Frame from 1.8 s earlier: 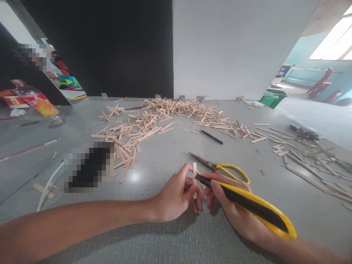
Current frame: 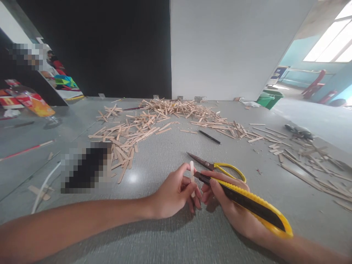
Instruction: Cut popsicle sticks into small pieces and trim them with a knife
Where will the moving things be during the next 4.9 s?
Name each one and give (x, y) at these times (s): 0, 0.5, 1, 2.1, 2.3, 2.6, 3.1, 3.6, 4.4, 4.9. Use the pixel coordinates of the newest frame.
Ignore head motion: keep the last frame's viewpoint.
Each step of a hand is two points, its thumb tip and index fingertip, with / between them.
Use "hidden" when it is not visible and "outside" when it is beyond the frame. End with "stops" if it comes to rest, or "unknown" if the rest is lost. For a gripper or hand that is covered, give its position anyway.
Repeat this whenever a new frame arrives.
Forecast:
yellow and black utility knife: (245, 198) (245, 191) (245, 194) (226, 206) (227, 205) (245, 201) (241, 208) (235, 208) (242, 209) (238, 208)
wooden popsicle stick: (193, 178) (193, 178) (193, 176) (201, 168) (200, 166) (196, 166) (193, 170) stops
left hand: (204, 182)/(196, 180) (205, 181)/(197, 181) (204, 177)/(198, 178) (206, 176)/(209, 180) (202, 171)/(203, 174) (196, 167)/(189, 189) (199, 176)/(202, 179) (200, 179)/(200, 183) (200, 179)/(201, 179) (201, 177)/(201, 178)
right hand: (210, 179)/(200, 175) (211, 176)/(201, 173) (212, 176)/(201, 172) (201, 188)/(192, 182) (202, 186)/(193, 179) (222, 188)/(211, 169) (214, 194)/(217, 184) (209, 194)/(209, 187) (209, 184)/(209, 187) (206, 189)/(208, 186)

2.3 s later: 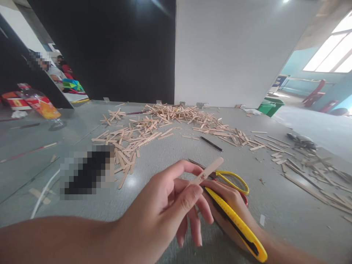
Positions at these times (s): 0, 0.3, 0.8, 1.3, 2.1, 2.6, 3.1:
yellow and black utility knife: (230, 217) (249, 214) (245, 221) (238, 220) (247, 222) (242, 221) (256, 222)
wooden popsicle stick: (205, 176) (199, 175) (195, 178) (197, 181) (196, 181) (195, 180) (188, 176)
left hand: (206, 182)/(208, 185) (199, 176)/(193, 199) (202, 184)/(205, 188) (203, 188)/(202, 192) (203, 189)/(204, 188) (204, 186)/(203, 187) (195, 177)/(196, 177)
right hand: (204, 195)/(195, 187) (226, 199)/(214, 178) (217, 204)/(220, 194) (212, 204)/(212, 197) (212, 194)/(212, 197) (209, 198)/(211, 196) (219, 195)/(218, 192)

